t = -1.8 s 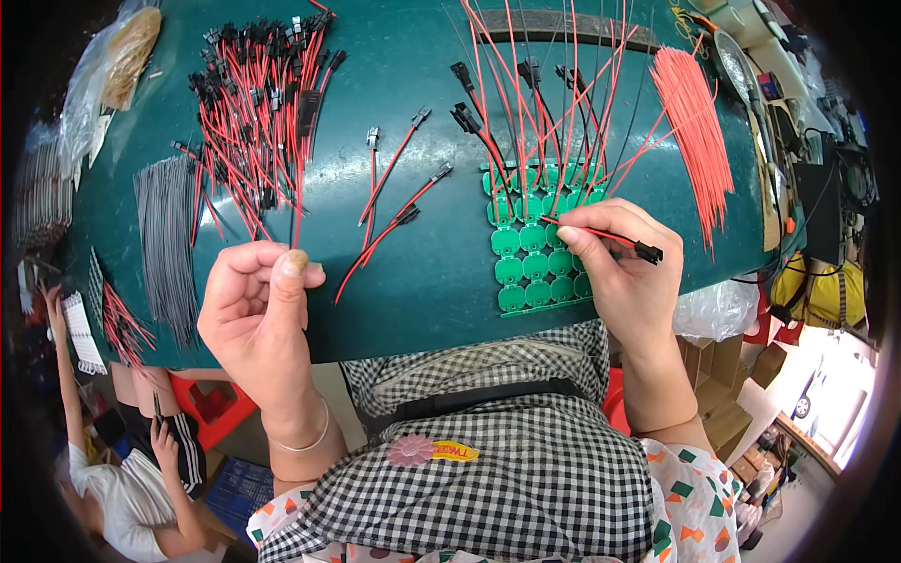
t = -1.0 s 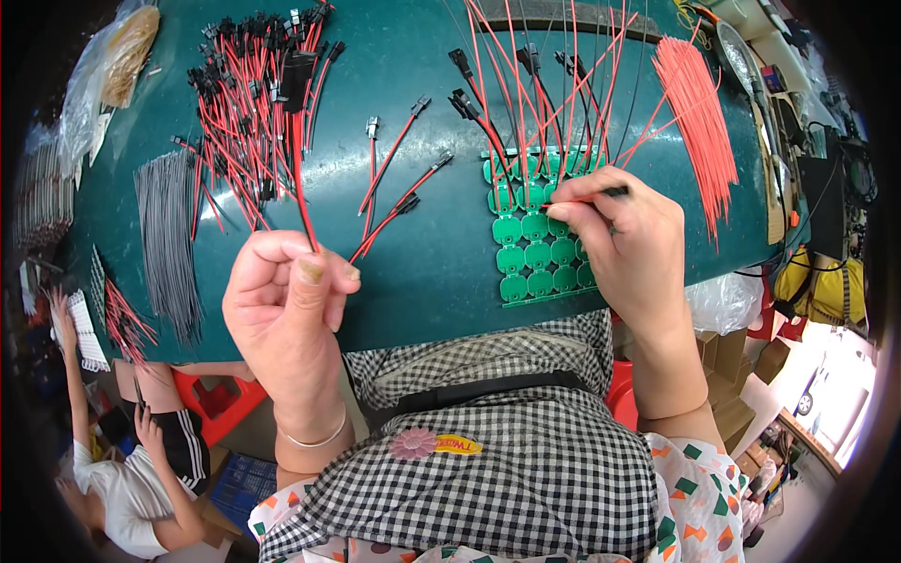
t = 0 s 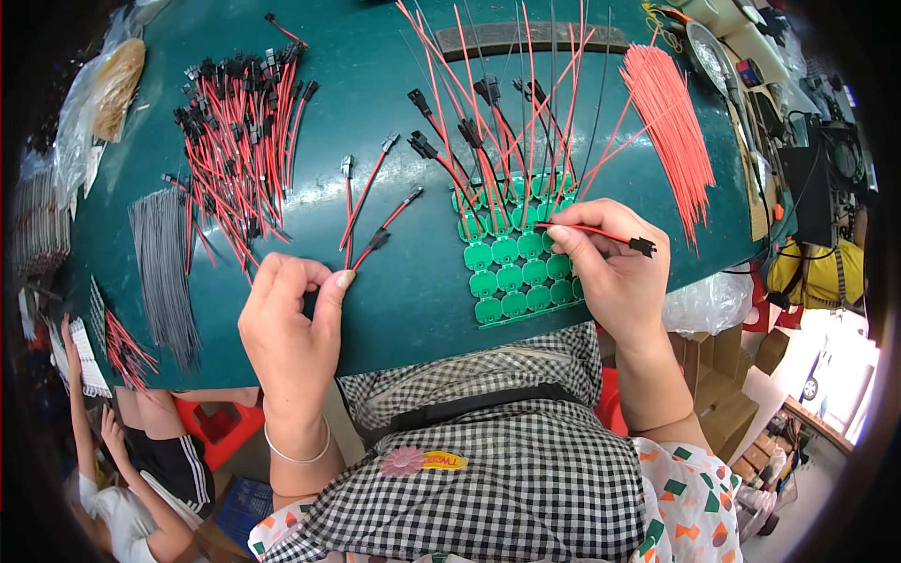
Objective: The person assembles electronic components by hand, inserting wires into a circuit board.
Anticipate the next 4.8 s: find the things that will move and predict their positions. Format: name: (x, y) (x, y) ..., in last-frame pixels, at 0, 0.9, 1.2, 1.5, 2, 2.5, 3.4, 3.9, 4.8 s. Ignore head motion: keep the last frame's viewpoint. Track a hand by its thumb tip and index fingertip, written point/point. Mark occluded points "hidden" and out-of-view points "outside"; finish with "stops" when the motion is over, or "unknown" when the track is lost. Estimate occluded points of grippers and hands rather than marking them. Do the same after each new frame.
red-black wire with connector: (597, 232) (579, 227) (524, 170) stops
red-black wire with connector: (360, 259) (295, 250) (511, 264) (588, 269) (628, 231) (626, 236) (619, 221) (560, 178) (560, 178)
red-black wire with connector: (386, 224) (386, 224) (386, 224) (386, 224) (402, 238) (420, 254) (220, 235) (523, 250) (638, 219)
red-black wire with connector: (369, 189) (369, 189) (369, 189) (369, 189) (369, 189) (369, 189) (369, 189) (369, 189) (385, 235)
left hand: (336, 272)/(315, 271) (310, 280)/(307, 272) (472, 307)/(476, 286) (519, 326)/(520, 309) (358, 259)/(341, 253) (369, 285)/(355, 279) (253, 282)/(250, 246) (480, 308)/(494, 294) (346, 275)/(336, 276)
right hand: (557, 228)/(560, 222) (545, 226)/(561, 223) (534, 224)/(559, 206) (565, 296)/(562, 271) (578, 229)/(576, 218) (581, 230)/(578, 221) (574, 219)/(578, 212) (562, 239)/(577, 220) (599, 218)/(597, 210)

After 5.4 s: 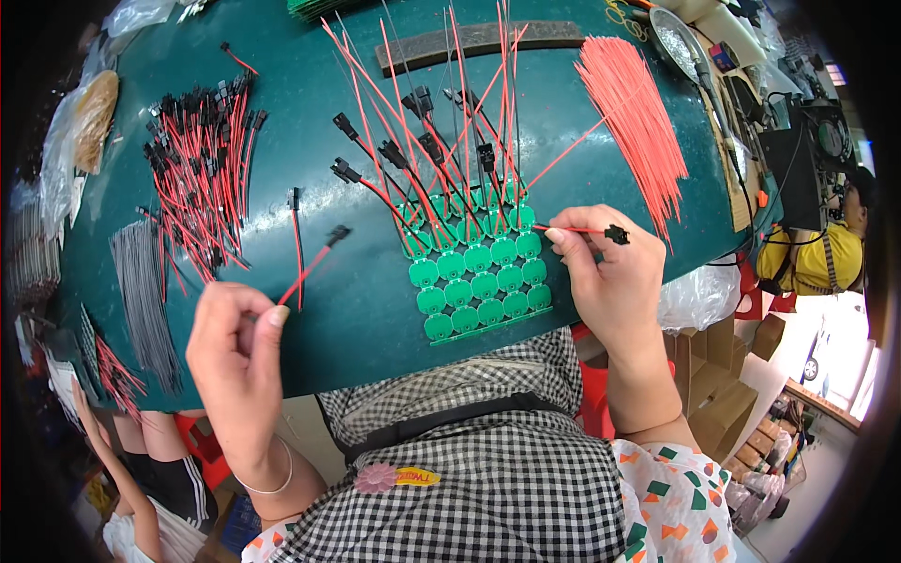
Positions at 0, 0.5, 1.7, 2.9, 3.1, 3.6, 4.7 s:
red-black wire with connector: (581, 229) (509, 188) (509, 188) hidden hidden hidden hidden
red-black wire with connector: (310, 269) (457, 267) (505, 278) (407, 230) stops
red-black wire with connector: (298, 246) (298, 246) (279, 248) (557, 254) (547, 268) (533, 276) (519, 254)
small bunch of red-black connector wires: hidden hidden hidden hidden (241, 139) (279, 234) (279, 234)
left hand: (271, 311)/(264, 317) (398, 324)/(410, 299) (265, 280)/(264, 289) (262, 187)/(239, 186) (264, 168)/(240, 179) (268, 246)/(255, 264) unknown
right hand: (555, 231)/(564, 228) (545, 249)/(551, 215) (478, 275)/(482, 272) (522, 259)/(519, 252) (513, 269)/(507, 262) (496, 273)/(491, 266) (500, 261)/(496, 256)

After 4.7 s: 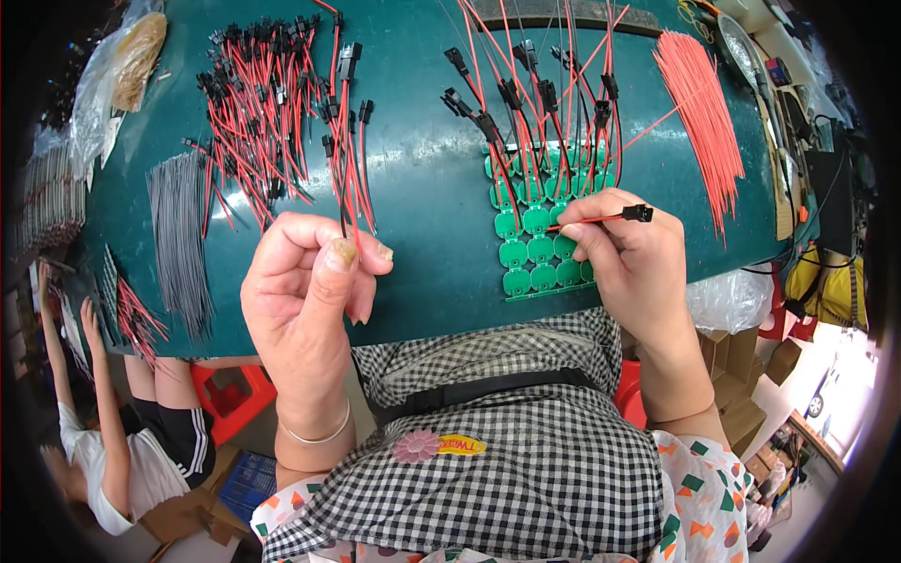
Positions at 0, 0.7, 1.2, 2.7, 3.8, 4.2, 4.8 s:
red-black wire with connector: (600, 220) (569, 212) (531, 166) stops
red-black wire with connector: hidden (317, 172) (476, 198) (625, 254) (552, 171) stops
red-black wire with connector: hidden hidden hidden (338, 204) (452, 235) (614, 257) (649, 232)
right hand: (574, 227)/(572, 221) (561, 220)/(568, 209) (547, 234)/(559, 211) (592, 237)/(597, 233) (564, 217)/(584, 216) (602, 254)/(608, 257) (609, 230)/(611, 223)

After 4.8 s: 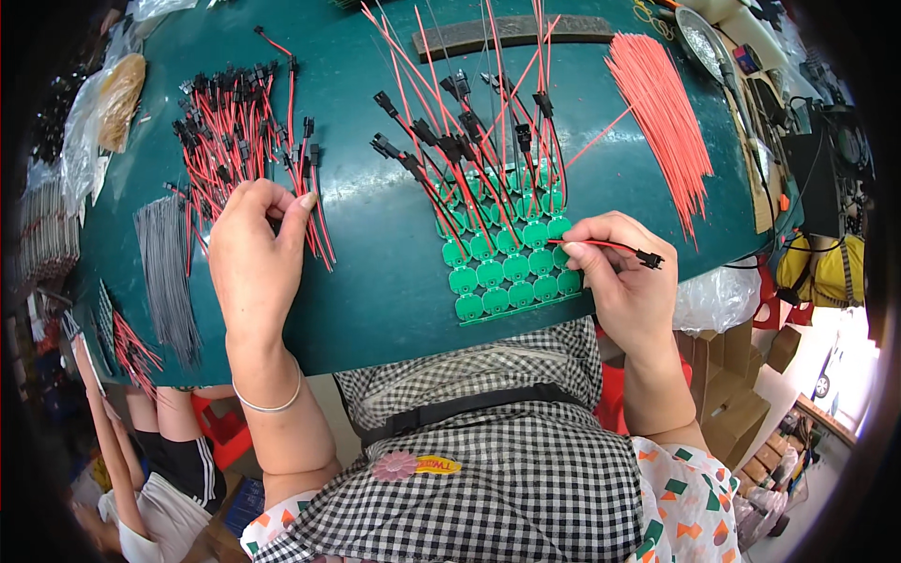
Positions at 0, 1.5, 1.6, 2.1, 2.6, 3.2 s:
red-black wire with connector: (607, 245) (532, 186) (532, 186) (532, 186) (532, 186) hidden
red-black wire with connector: (301, 172) (598, 271) (608, 274) (630, 243) (623, 250) (577, 177)
left hand: (301, 197)/(281, 204) (522, 329)/(527, 316) (525, 329)/(528, 314) (480, 319)/(480, 307) (483, 321)/(482, 310) (240, 268)/(213, 263)
right hand: (570, 245)/(571, 239) (558, 298)/(552, 290) (565, 292)/(557, 287) (588, 238)/(583, 230) (588, 242)/(591, 239) (674, 177)/(684, 160)

